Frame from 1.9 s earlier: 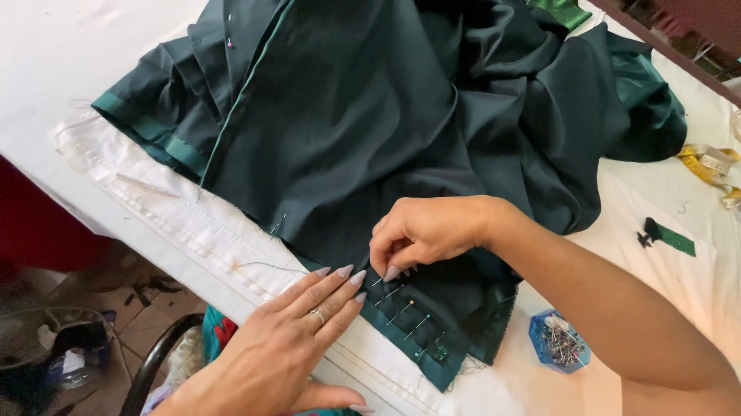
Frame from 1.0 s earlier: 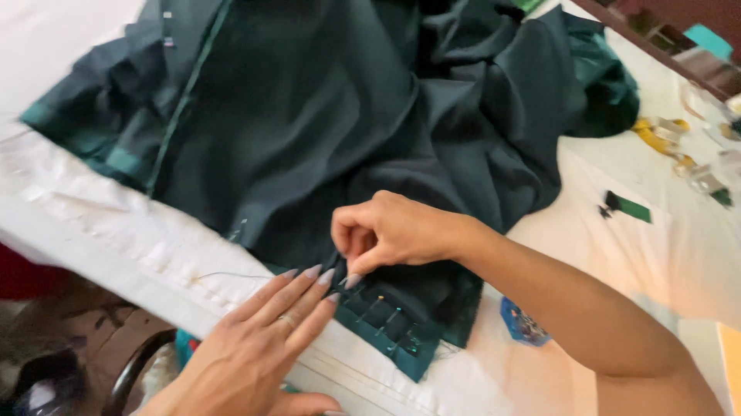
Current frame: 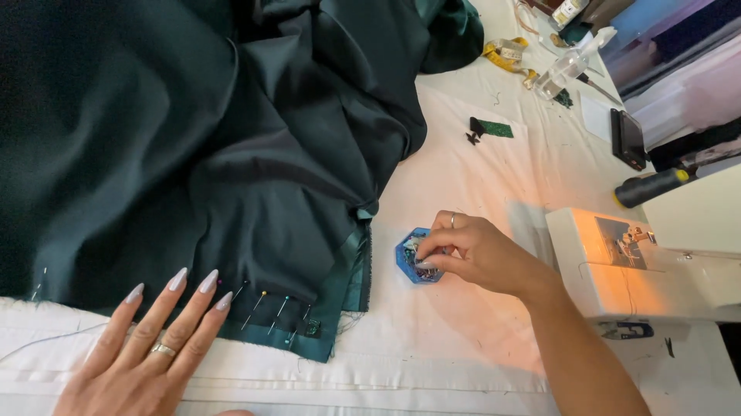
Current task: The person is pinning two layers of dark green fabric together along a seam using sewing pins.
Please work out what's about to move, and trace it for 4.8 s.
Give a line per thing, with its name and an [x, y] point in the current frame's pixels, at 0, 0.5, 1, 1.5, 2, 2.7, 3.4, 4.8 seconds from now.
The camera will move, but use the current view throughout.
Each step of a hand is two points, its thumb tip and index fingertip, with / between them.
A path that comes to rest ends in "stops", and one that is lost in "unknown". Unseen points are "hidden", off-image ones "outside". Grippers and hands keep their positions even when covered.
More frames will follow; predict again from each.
pale yellow-headed sewing pin: hidden hidden hidden [430, 256] [440, 238] [326, 245] [147, 257] [170, 289]
blue pin container: [421, 255] [421, 255] [421, 255] [421, 255] [421, 255] [415, 247] [393, 240] [393, 240]
left hand: outside/[230, 301] outside/[231, 303] outside/[228, 302] outside/[226, 299] outside/[223, 297] outside/[182, 318] [196, 380]/[115, 277] outside/[152, 302]
right hand: [429, 260]/[421, 262] [429, 263]/[421, 257] [435, 261]/[430, 258] [430, 260]/[431, 261] [442, 229]/[438, 217] [413, 272]/[416, 221] [151, 266]/[141, 258] [189, 256]/[177, 274]

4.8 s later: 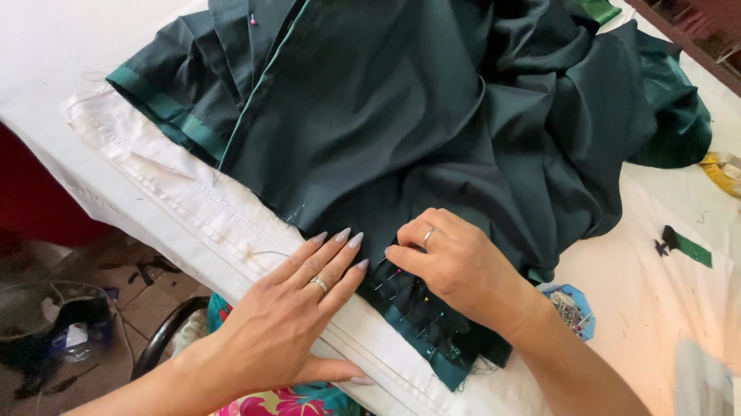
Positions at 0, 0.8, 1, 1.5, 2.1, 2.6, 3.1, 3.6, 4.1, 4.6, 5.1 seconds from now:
left hand: [368, 384]/[366, 264] [352, 395]/[369, 276] [347, 395]/[366, 276] [346, 396]/[364, 276] [349, 389]/[361, 281] [350, 392]/[364, 279] [348, 398]/[367, 286] [358, 384]/[385, 259] [335, 352]/[363, 267] [314, 339]/[338, 269] [319, 347]/[341, 266]
right hand: [410, 243]/[394, 252] [407, 243]/[397, 260] [404, 247]/[398, 264] [395, 251]/[392, 265] [404, 254]/[386, 256] [402, 250]/[383, 257] [395, 253]/[387, 260] [552, 279]/[548, 250] [589, 329]/[581, 315] [589, 314]/[581, 309] [577, 303]/[567, 292]

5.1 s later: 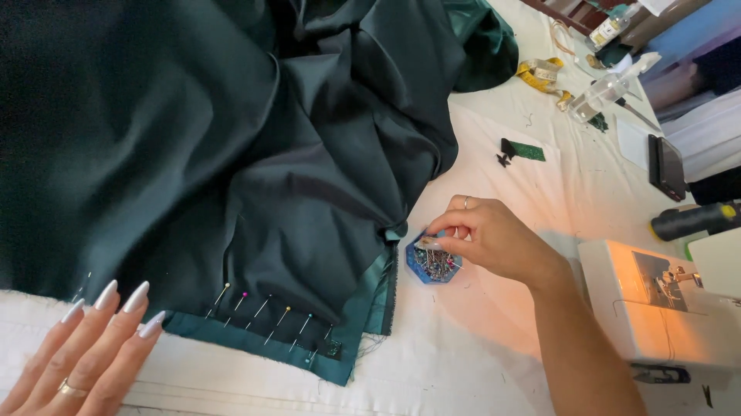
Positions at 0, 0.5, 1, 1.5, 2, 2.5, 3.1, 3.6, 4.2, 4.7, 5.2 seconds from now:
dark-headed sewing pin: hidden hidden [440, 245] [445, 238] [450, 227] [358, 285] [329, 309] [202, 248] [174, 292] [181, 294] [176, 300]
left hand: outside/[161, 322] outside/[160, 323] outside/[162, 322] outside/[165, 326] outside/[161, 329] [186, 410]/[152, 341] outside/[169, 291] [144, 392]/[161, 295] [144, 376]/[118, 329] outside/[166, 318] outside/[170, 318]
right hand: [435, 243]/[427, 236] [440, 245]/[437, 244] [442, 242]/[435, 240] [458, 235]/[445, 233] [466, 219]/[457, 220] [381, 281]/[375, 268] [348, 299]/[349, 302] [229, 241]/[227, 240] [209, 266]/[192, 269] [218, 258]/[197, 274] [205, 270]/[217, 284]

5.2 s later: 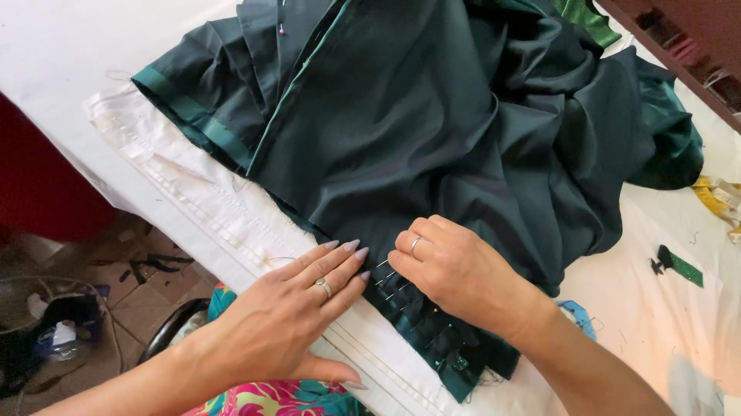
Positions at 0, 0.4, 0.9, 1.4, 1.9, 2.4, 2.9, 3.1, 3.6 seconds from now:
left hand: [361, 388]/[366, 275] [361, 385]/[367, 277] [361, 384]/[366, 277] [363, 383]/[368, 275] [363, 381]/[368, 277] [363, 379]/[367, 277] [356, 366]/[362, 272] [357, 367]/[365, 261] [359, 384]/[391, 266]
right hand: [405, 250]/[407, 265] [402, 250]/[411, 271] [417, 252]/[409, 262] [411, 254]/[400, 256] [399, 252]/[392, 262] [395, 255]/[387, 263] [393, 257]/[385, 264] [389, 262]/[382, 267] [497, 251]/[487, 234]

